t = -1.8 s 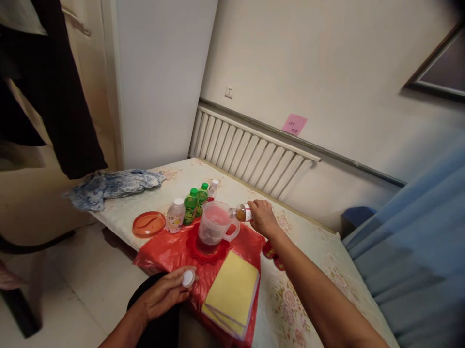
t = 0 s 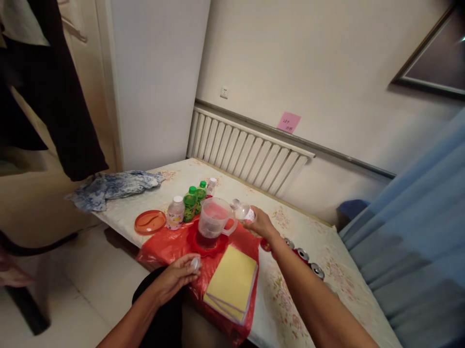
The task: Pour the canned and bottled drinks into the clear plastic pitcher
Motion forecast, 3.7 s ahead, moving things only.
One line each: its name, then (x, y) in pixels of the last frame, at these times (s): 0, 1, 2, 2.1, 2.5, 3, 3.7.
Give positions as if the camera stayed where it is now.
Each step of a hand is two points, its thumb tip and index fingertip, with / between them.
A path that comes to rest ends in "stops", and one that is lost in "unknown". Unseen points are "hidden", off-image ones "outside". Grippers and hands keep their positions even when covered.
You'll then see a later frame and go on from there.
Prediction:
clear plastic bottle with white label: (244, 213) (237, 276) (164, 231) (166, 228) stops
white bottle cap: (195, 263) (225, 265) (161, 215) (162, 212) (168, 209) (164, 210) hidden
left hand: (197, 267)/(200, 257) (224, 274)/(231, 263) (163, 219)/(165, 211) (164, 217)/(166, 208) (169, 215)/(170, 203) (166, 220)/(157, 203) (169, 214)/(173, 206)
right hand: (246, 222)/(246, 214) (241, 292)/(239, 268) (232, 305)/(232, 280) (233, 307)/(232, 283) (236, 311)/(234, 287) (235, 311)/(234, 288) (235, 312)/(233, 291)

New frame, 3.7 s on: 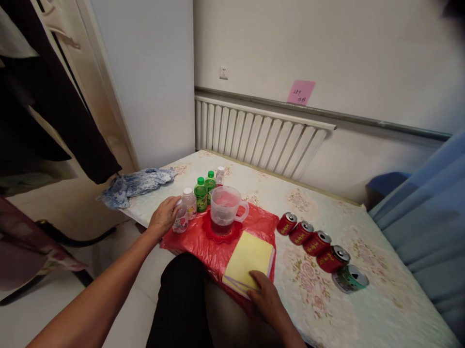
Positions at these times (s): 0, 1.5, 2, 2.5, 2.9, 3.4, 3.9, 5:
teal drink can: (350, 279) (350, 279) (350, 279) (353, 274) (331, 275) (277, 214) (245, 188) (234, 189)
right hand: (253, 291)/(249, 272) (258, 286)/(255, 269) (343, 287)/(349, 287) (347, 274)/(357, 268) (324, 274)/(334, 268) (273, 220)/(278, 204) (247, 194)/(244, 178) (237, 188)/(228, 183)

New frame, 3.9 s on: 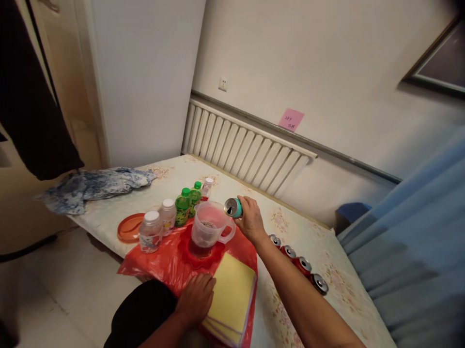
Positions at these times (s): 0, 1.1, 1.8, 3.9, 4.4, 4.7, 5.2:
teal drink can: (235, 208) (224, 208) (221, 209) (215, 203) stops
left hand: (208, 290)/(216, 280) (210, 291)/(216, 281) (209, 291)/(216, 280) (206, 289)/(214, 281) (214, 285)/(217, 276) (221, 276)/(218, 280) (220, 279)/(218, 281)
right hand: (238, 215)/(237, 197) (228, 208)/(219, 201) (222, 210)/(215, 204) (229, 220)/(232, 213) (293, 300)/(292, 293) (317, 297)/(325, 291) (309, 288)/(316, 281)

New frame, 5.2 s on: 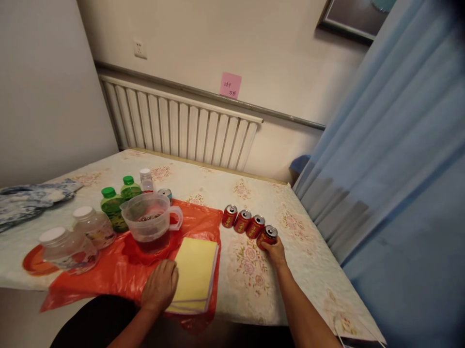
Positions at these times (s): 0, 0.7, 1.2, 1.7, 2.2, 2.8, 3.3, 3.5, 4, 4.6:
red can with dark rim: (267, 238) (218, 214) (174, 197) (165, 200) (164, 200) (160, 200) (159, 200) (159, 200) (157, 201) (181, 194)
left hand: (176, 268)/(176, 270) (173, 271)/(175, 274) (171, 274)/(174, 274) stops
right hand: (262, 241)/(268, 233) (216, 222)/(217, 205) (183, 202)/(173, 186) (172, 197)/(163, 188) (169, 195)/(159, 189) (165, 195)/(155, 190) (163, 195)/(153, 191) (161, 195)/(153, 191) (161, 196)/(153, 192) (178, 202)/(181, 189)

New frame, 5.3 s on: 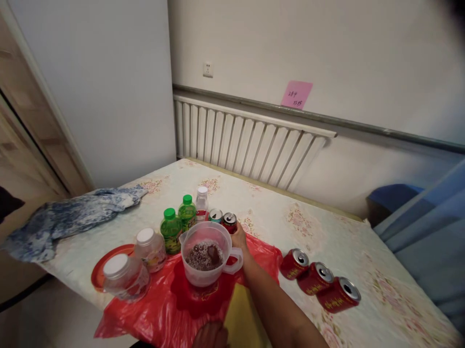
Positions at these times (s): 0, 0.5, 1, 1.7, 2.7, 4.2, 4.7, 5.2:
red can with yellow lettering: (339, 295) (339, 295) (339, 295) (328, 312) (229, 237) hidden (222, 241) (222, 240)

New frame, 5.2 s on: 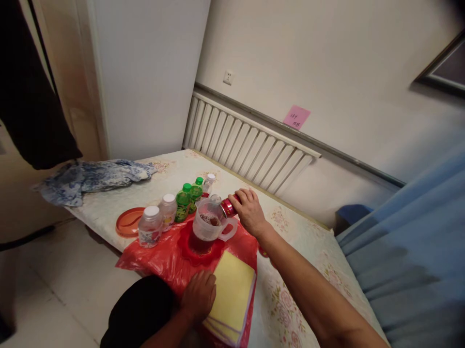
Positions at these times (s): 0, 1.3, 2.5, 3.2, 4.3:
red can with yellow lettering: (230, 206) (237, 215) (239, 216) hidden hidden
red can with yellow lettering: (287, 253) (287, 253) (285, 258) (247, 214) (231, 209)
right hand: (235, 205)/(228, 197) (235, 223)/(243, 215) (280, 261)/(287, 254) (252, 224)/(252, 205) (236, 206)/(228, 198)

